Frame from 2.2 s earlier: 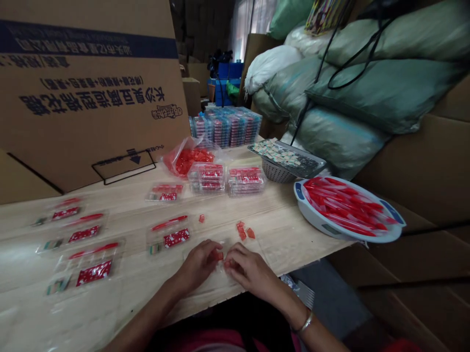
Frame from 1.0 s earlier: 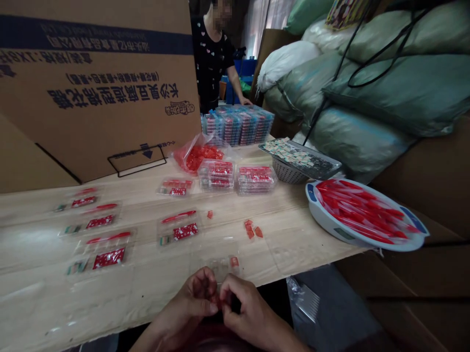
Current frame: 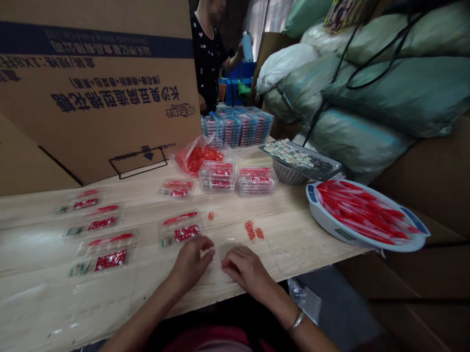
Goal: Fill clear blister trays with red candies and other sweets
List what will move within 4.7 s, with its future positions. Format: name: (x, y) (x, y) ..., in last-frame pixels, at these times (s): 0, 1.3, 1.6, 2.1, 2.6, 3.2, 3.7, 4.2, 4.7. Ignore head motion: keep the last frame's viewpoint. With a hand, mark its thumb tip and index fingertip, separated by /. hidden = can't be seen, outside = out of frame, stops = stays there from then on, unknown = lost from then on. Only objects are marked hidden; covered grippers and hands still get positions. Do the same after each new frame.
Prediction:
small red candy: (211, 216) (215, 267) (212, 263) (216, 262) stops
small red candy: (251, 235) (251, 235) (251, 235) (248, 234) (214, 255) (210, 259) (206, 263) stops
small red candy: (259, 233) (259, 233) (259, 233) (259, 233) (259, 233) (259, 233) (256, 233) (208, 301) (194, 295)
left hand: (213, 250)/(215, 250) (217, 267)/(213, 270) (206, 271)/(209, 269) (216, 261)/(220, 253) (215, 256)/(213, 256) (203, 267)/(207, 262) (206, 267)/(211, 265) (207, 302)/(208, 298) (194, 287)/(196, 297)
right hand: (223, 265)/(225, 269) (214, 273)/(216, 270) (216, 266)/(215, 270) (250, 239)/(248, 241) (215, 256)/(218, 254) (209, 267)/(205, 273) (258, 237)/(253, 236) (210, 311)/(214, 307) (200, 302)/(194, 297)

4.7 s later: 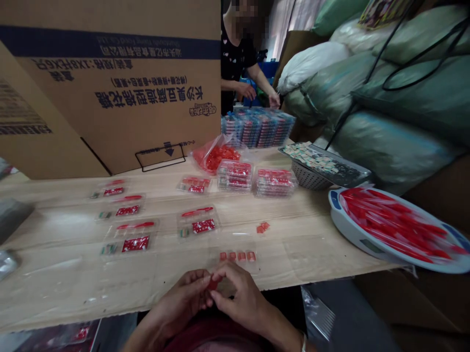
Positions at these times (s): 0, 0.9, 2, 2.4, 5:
clear blister pack with red sachets: (198, 223) (198, 223) (192, 222) (189, 182) (192, 183)
clear blister candy tray: (232, 256) (219, 279) (189, 216) (189, 179) (194, 179)
small red candy: (251, 256) (240, 277) hidden hidden hidden
small red candy: (242, 256) (229, 278) hidden hidden hidden
small red candy: (232, 256) (219, 279) hidden hidden hidden
small red candy: (223, 256) (208, 280) hidden hidden hidden
left hand: (214, 277)/(214, 287) (201, 297)/(207, 303) (184, 219)/(181, 207) (116, 275)/(109, 259) (130, 267)/(125, 254)
right hand: (217, 293)/(212, 286) (251, 286)/(237, 278) (204, 239)/(198, 218) (189, 193)/(191, 181) (222, 149)/(224, 149)

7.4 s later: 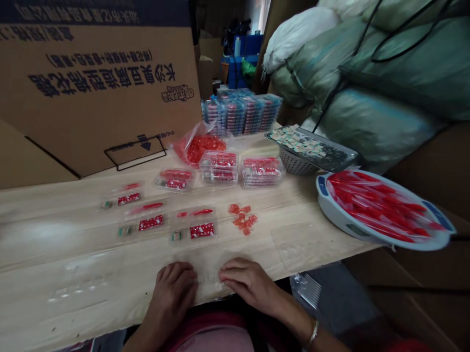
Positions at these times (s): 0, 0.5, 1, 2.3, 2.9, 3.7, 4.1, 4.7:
small red candy: hidden hidden (242, 247) (212, 272) (214, 274) (214, 274) (214, 274) (203, 278)
small red candy: hidden hidden hidden hidden (245, 225) (241, 250) (207, 258) hidden
left hand: (193, 282)/(198, 279) (194, 281)/(199, 278) (217, 263)/(223, 255) (190, 270)/(193, 272) (209, 277)/(212, 278) (225, 273)/(225, 258) (211, 258)/(206, 254) (189, 283)/(195, 279)
right hand: (222, 280)/(216, 283) (227, 280)/(220, 281) (243, 246)/(242, 252) (218, 277)/(212, 280) (251, 231)/(244, 226) (242, 258)/(243, 255) (210, 264)/(212, 260) (204, 281)/(202, 287)

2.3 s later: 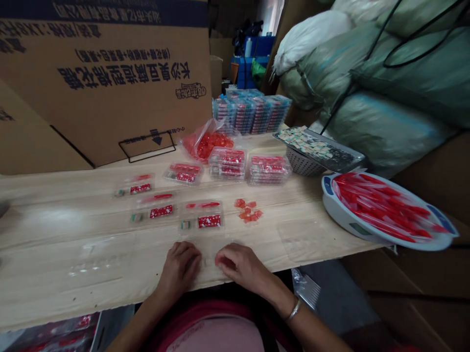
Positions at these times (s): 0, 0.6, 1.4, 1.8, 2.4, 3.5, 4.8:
small red candy: (219, 260) (221, 261) (221, 261) (221, 261) (211, 262) (303, 202) (316, 212)
small red candy: hidden (251, 219) (248, 240) (216, 244) hidden (212, 264) (212, 264)
left hand: (198, 256)/(200, 259) (215, 265)/(218, 265) (232, 259)/(233, 246) (221, 244)/(215, 241) (197, 267)/(203, 264) (212, 267)/(213, 259) (204, 295)/(202, 296)
right hand: (224, 265)/(218, 266) (257, 225)/(250, 220) (249, 247)/(249, 244) (220, 249)/(221, 246) (211, 267)/(210, 272) (302, 205)/(296, 205) (210, 306)/(205, 293)

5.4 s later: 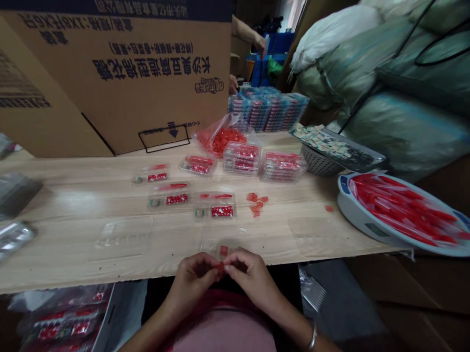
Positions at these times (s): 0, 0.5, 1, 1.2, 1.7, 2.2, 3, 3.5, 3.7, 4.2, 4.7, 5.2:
clear blister candy tray: (223, 249) (223, 249) (223, 249) (224, 251) (238, 248) (238, 248) (238, 248) (238, 248) (238, 248) (238, 248) (219, 255) (220, 214)
small red candy: (223, 250) (223, 250) (223, 250) (223, 250) (223, 250) (223, 250) (223, 250) (223, 250) (221, 250) (217, 251) (212, 251) hidden
small red candy: (221, 267) (222, 273) (228, 266) (236, 252) (241, 250) (241, 250) (241, 250) (241, 250) hidden hidden hidden hidden
small red candy: hidden hidden hidden (256, 214) (258, 211) (239, 238) (218, 248) hidden hidden hidden hidden hidden
small red candy: hidden hidden hidden hidden hidden hidden hidden (230, 231) (222, 239) (209, 245) hidden hidden
left hand: (223, 270)/(221, 270) (215, 279)/(220, 282) (219, 270)/(223, 270) (214, 256)/(219, 257) (221, 251)/(225, 254) (238, 243)/(240, 241) (213, 249)/(217, 251) (233, 235)/(233, 229) (226, 244)/(224, 238) (210, 247)/(209, 239) (207, 263)/(212, 250) (197, 216)/(201, 213)
right hand: (222, 266)/(222, 270) (228, 277)/(225, 284) (231, 268)/(232, 271) (238, 253)/(240, 260) (260, 218)/(254, 220) (241, 242)/(242, 242) (238, 225)/(235, 229) (227, 239)/(229, 236) (220, 249)/(224, 247) (212, 251)/(212, 251) (224, 270)/(218, 249) (236, 216)/(232, 199)

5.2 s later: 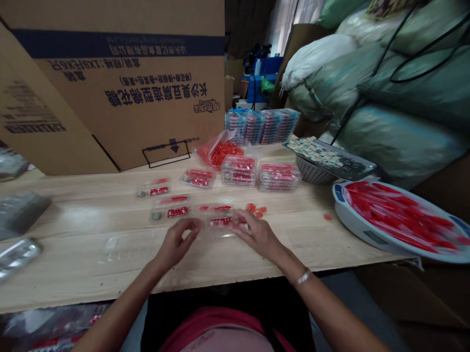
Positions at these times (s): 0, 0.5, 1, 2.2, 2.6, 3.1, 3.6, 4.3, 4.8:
clear blister pack with red sachets: (214, 217) (214, 224) (216, 237) (210, 215) (192, 175) (197, 172) stops
clear blister candy tray: (216, 225) (211, 216) (212, 224) (207, 202) (192, 171) (198, 170) stops
clear blister candy tray: hidden hidden hidden hidden hidden (248, 184) (249, 246) (247, 252) (247, 252)
left hand: (197, 228)/(200, 225) (197, 217)/(202, 217) (198, 236)/(199, 226) (187, 237)/(181, 222) (194, 238)/(190, 226) (207, 238)/(204, 222) (210, 231)/(204, 217) (246, 220)/(254, 217) (242, 235)/(248, 237)
right hand: (234, 227)/(229, 211) (219, 225)/(218, 205) (221, 252)/(217, 220) (220, 229)/(208, 201) (197, 190)/(193, 170) (248, 185)/(245, 181) (250, 251)/(247, 242) (263, 220)/(258, 218) (264, 263)/(258, 265)

